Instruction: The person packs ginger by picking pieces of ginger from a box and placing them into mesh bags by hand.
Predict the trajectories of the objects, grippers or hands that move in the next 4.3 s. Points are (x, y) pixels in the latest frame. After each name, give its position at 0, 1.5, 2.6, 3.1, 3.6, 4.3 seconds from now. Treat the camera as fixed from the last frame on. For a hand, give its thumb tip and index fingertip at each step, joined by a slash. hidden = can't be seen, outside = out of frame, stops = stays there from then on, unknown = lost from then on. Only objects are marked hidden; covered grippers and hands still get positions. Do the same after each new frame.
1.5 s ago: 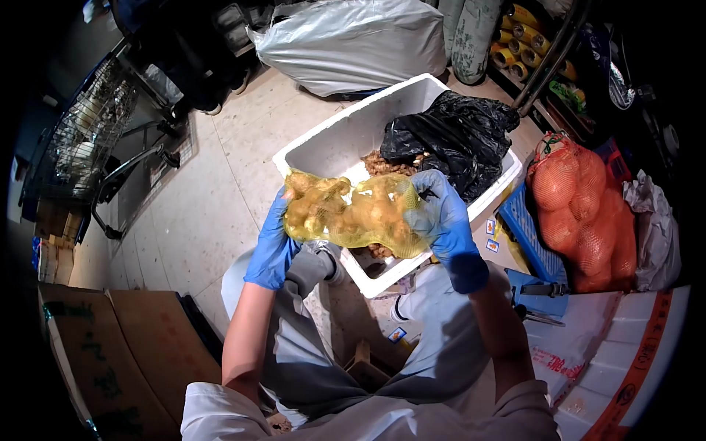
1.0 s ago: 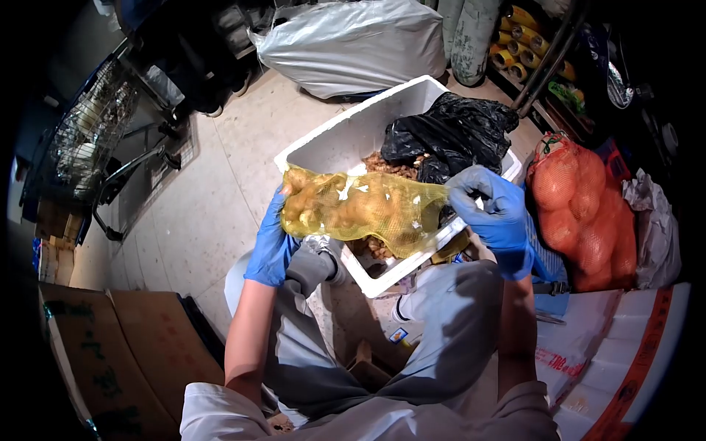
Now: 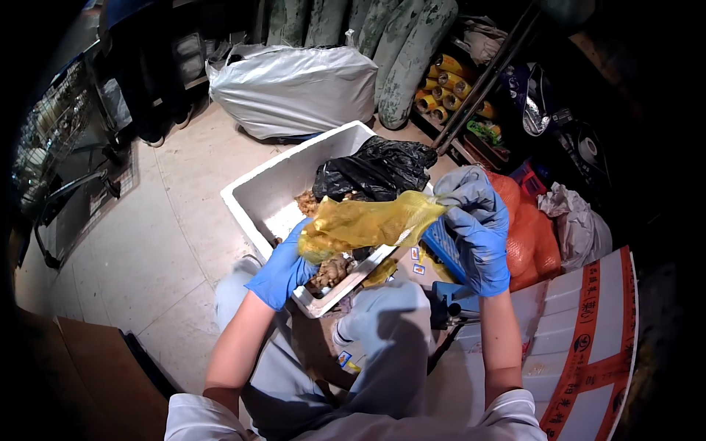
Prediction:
yellow mesh bag filled with ginger: (362, 224) (469, 225) (538, 244) (492, 262) (492, 225) (487, 245)
left hand: (308, 222)/(324, 218) (382, 221)/(375, 209) (472, 275)/(495, 272) (430, 262)/(438, 255) (421, 233)/(409, 209) (438, 285)/(430, 245)
right hand: (447, 214)/(448, 205) (525, 169)/(519, 161) (595, 189)/(595, 168) (562, 195)/(557, 190) (594, 153)/(589, 150) (536, 184)/(531, 176)

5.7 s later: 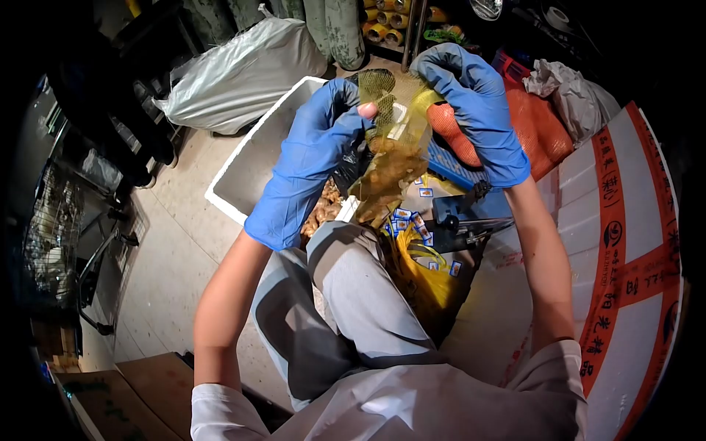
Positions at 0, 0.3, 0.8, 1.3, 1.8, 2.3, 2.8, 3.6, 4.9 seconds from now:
yellow mesh bag filled with ginger: (393, 165) (371, 182) (389, 185) (398, 192) (418, 198) (424, 202) (414, 217) (425, 227) (423, 222)
blue bag clipping machine with lever: (471, 215) (471, 215) (471, 215) (471, 215) (471, 215) (471, 215) (471, 215) (484, 208) (473, 223)
left hand: (377, 112)/(367, 109) (366, 86)/(353, 83) (371, 98)/(348, 103) (405, 215)/(442, 116) (397, 169)/(383, 163) (413, 178)/(406, 167) (437, 191)/(414, 196) (451, 208)/(445, 207) (453, 203)/(449, 203)
right hand: (422, 70)/(421, 61) (455, 61)/(432, 52) (363, 186)/(361, 139) (398, 206)/(407, 165) (415, 210)/(427, 185) (419, 210)/(434, 187) (452, 231)/(453, 229) (457, 224)/(458, 214) (378, 245)/(379, 248)

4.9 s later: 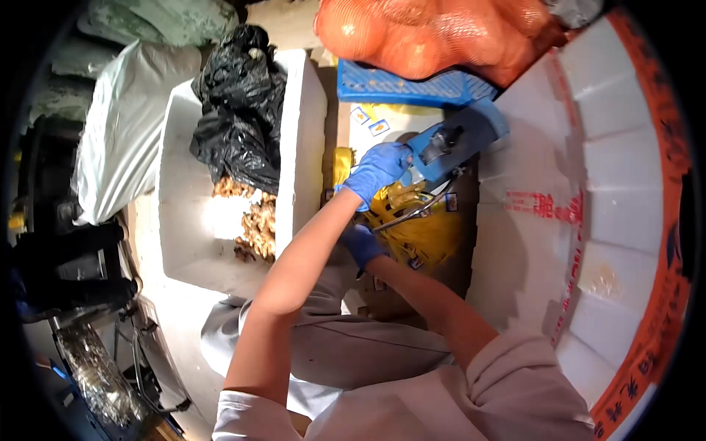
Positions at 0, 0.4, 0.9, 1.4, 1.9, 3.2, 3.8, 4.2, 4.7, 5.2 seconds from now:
yellow mesh bag filled with ginger: (381, 202) (389, 225) (439, 307) hidden hidden hidden hidden hidden hidden hidden
empty yellow mesh bag with label: hidden hidden hidden hidden hidden (343, 166) (280, 181) (134, 252) (147, 300) (141, 264)
left hand: (412, 158)/(407, 157) (414, 186)/(413, 175) (446, 284)/(454, 279) unknown
right hand: (347, 235)/(349, 235) (425, 218)/(411, 198) (437, 306)/(440, 270) outside unknown

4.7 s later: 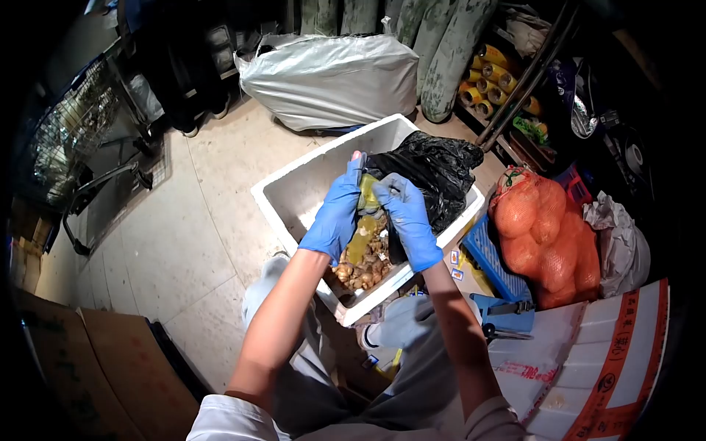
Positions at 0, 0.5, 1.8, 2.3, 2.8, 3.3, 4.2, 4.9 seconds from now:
empty yellow mesh bag with label: (367, 212) (391, 194) (378, 215) (374, 217) (373, 216) (372, 211) (379, 203) (362, 205)
left hand: (363, 155)/(373, 176) (366, 178)/(377, 177) (356, 210)/(347, 204) (356, 205)/(349, 205) (354, 204)/(350, 197) (358, 209)/(354, 200) (374, 199)/(372, 192) (352, 188)/(362, 184)
right hand: (375, 189)/(376, 188) (414, 184)/(403, 187) (399, 208)/(390, 197) (389, 212)/(378, 200) (391, 214)/(380, 204) (385, 210)/(376, 202) (402, 198)/(393, 184) (364, 206)/(365, 192)

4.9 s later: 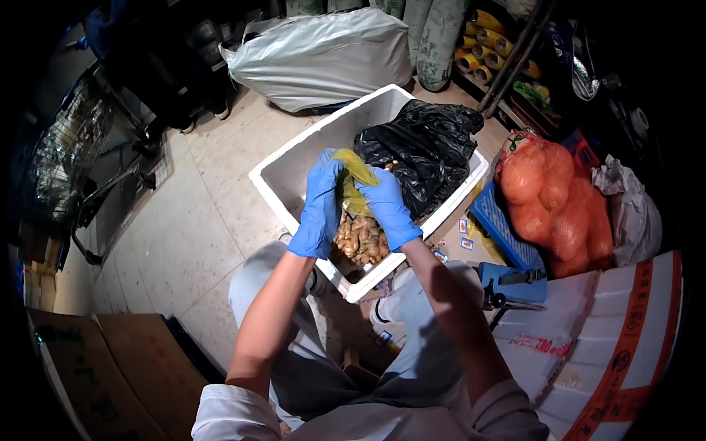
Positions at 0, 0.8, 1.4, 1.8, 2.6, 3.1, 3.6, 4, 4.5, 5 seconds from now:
empty yellow mesh bag with label: (353, 176) (367, 190) (372, 221) (336, 190) (279, 195) (264, 197) (256, 183) (261, 185) (256, 187) (251, 191)
large ginger root cluster: (361, 239) (361, 239) (361, 239) (361, 239) (361, 239) (361, 239) (361, 239) (336, 198) (308, 177) (308, 177)
left hand: (338, 160)/(349, 155) (352, 177)/(371, 176) (385, 237)/(396, 214) (361, 189)/(369, 167) (295, 158)/(298, 153) (284, 160)/(282, 148) (258, 174)/(250, 151) (274, 170)/(266, 148) (263, 150)/(264, 135) (250, 135)/(257, 129)
right hand: (356, 177)/(356, 163) (367, 169)/(360, 162) (377, 200)/(360, 184) (350, 264)/(332, 244) (298, 261)/(295, 253) (360, 208)/(367, 205) (360, 223)/(370, 212) (350, 225)/(354, 209) (359, 173)/(366, 164) (366, 172)/(374, 159)

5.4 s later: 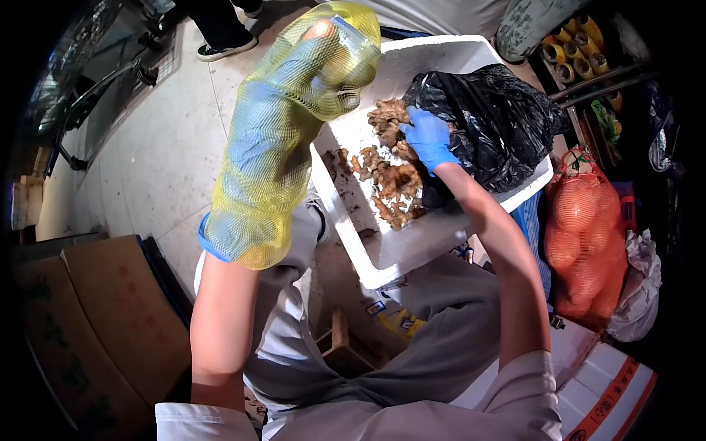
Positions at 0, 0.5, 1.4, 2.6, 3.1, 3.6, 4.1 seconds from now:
empty yellow mesh bag with label: (281, 132) (309, 116) (307, 117) (371, 173) (388, 174) (409, 173) (402, 152)
large ginger root cluster: (403, 130) (382, 149) (382, 140) (514, 91) (502, 73) (517, 54) (542, 52)
left hand: (293, 45)/(313, 31) (318, 53)/(335, 32) (310, 59)/(332, 44) (466, 144)/(451, 108) (454, 104)/(446, 97) (476, 92)/(461, 77) (486, 92)/(459, 71)
right hand: (403, 127)/(411, 115) (368, 179)/(366, 173) (402, 159)/(391, 154) (499, 163)/(490, 140) (491, 132)/(478, 113) (506, 119)/(513, 92) (535, 126)/(535, 96)

